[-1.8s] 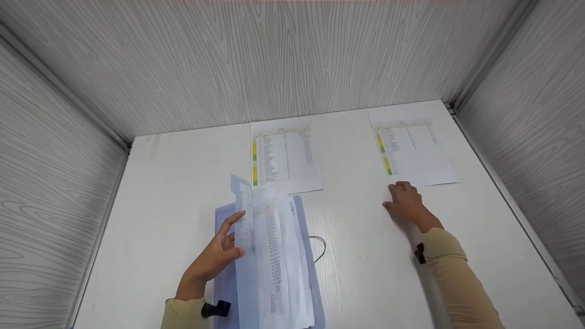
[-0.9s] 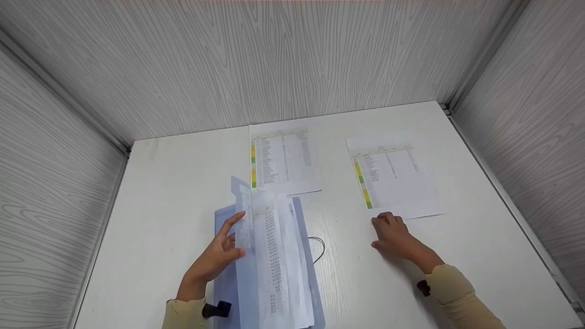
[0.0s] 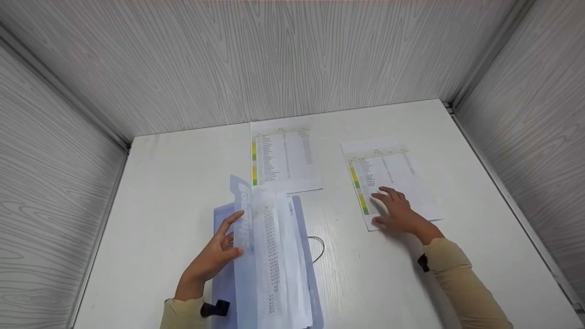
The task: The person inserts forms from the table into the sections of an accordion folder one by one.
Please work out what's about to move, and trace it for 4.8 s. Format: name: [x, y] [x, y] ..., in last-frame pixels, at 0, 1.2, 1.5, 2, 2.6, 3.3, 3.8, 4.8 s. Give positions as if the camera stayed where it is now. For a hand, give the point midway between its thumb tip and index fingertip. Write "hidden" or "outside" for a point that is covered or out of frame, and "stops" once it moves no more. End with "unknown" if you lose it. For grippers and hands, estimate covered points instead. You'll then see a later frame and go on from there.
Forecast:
printed form with yellow-green margin: [389, 183] [382, 201] [382, 201] [382, 201] [382, 207] [390, 208] [392, 200] [349, 184]
right hand: [368, 203] [379, 201] [392, 192] [395, 193] [401, 192] [410, 189] [413, 185] [372, 167]

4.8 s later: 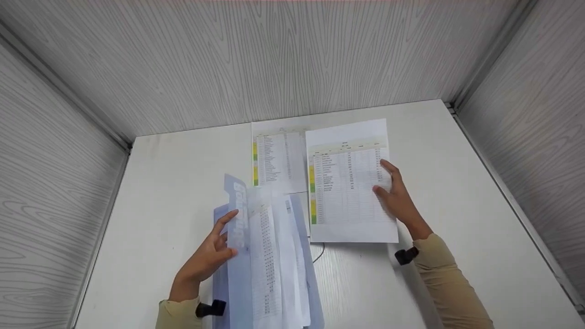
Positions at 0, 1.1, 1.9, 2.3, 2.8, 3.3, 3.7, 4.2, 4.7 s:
printed form with yellow-green margin: [350, 185] [329, 207] [329, 238] [325, 246] [325, 251] [316, 247] [314, 248] [315, 252] [314, 255]
right hand: [373, 168] [346, 189] [347, 216] [341, 223] [340, 228] [325, 227] [312, 227] [313, 226] [318, 229]

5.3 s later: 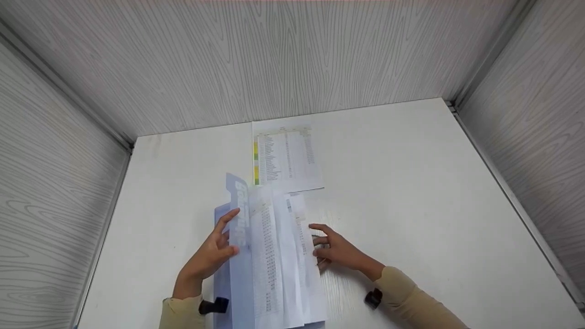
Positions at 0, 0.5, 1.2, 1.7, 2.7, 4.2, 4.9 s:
printed form with yellow-green margin: [287, 154] [287, 154] [287, 154] [288, 153] [293, 157] [336, 174] [335, 171]
translucent blue accordion folder: [264, 260] [264, 260] [265, 259] [266, 258] [264, 259] [266, 260] [253, 241]
left hand: [237, 225] [238, 225] [239, 225] [240, 225] [239, 226] [242, 226] [233, 208]
right hand: [308, 235] [303, 236] [312, 198] [315, 186] [323, 186] [369, 188] [362, 183]

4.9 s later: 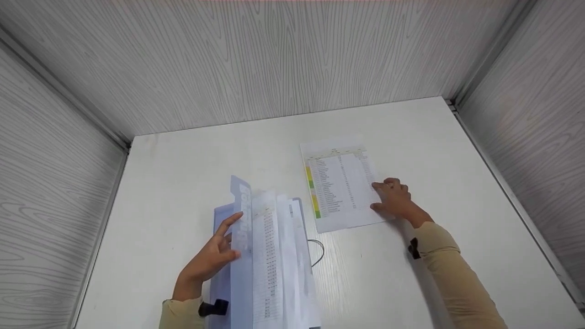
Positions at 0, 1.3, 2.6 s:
printed form with yellow-green margin: [343, 182] [354, 204] [368, 189]
right hand: [369, 190] [375, 193] [389, 179]

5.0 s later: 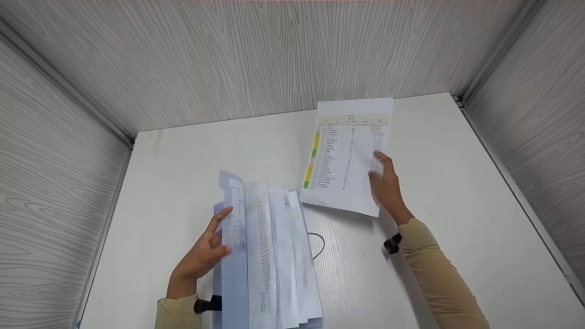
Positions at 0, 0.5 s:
left hand: [230, 224] [236, 210]

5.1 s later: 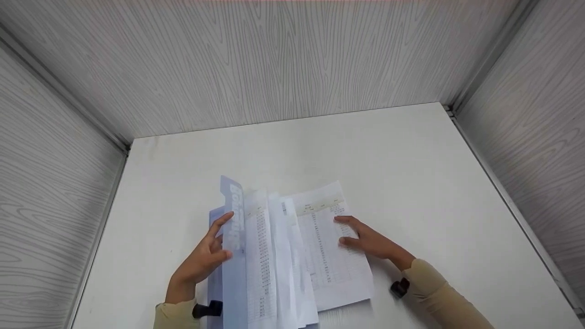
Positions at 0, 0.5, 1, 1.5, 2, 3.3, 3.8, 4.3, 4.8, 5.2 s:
printed form with yellow-green margin: [324, 247] [327, 249] [325, 251] [322, 245] [319, 253] [315, 257] [315, 260] [309, 260] [306, 262] [302, 260]
right hand: [333, 225] [338, 224] [332, 225] [328, 218] [320, 227] [307, 231] [315, 231] [305, 233] [305, 234] [301, 237]

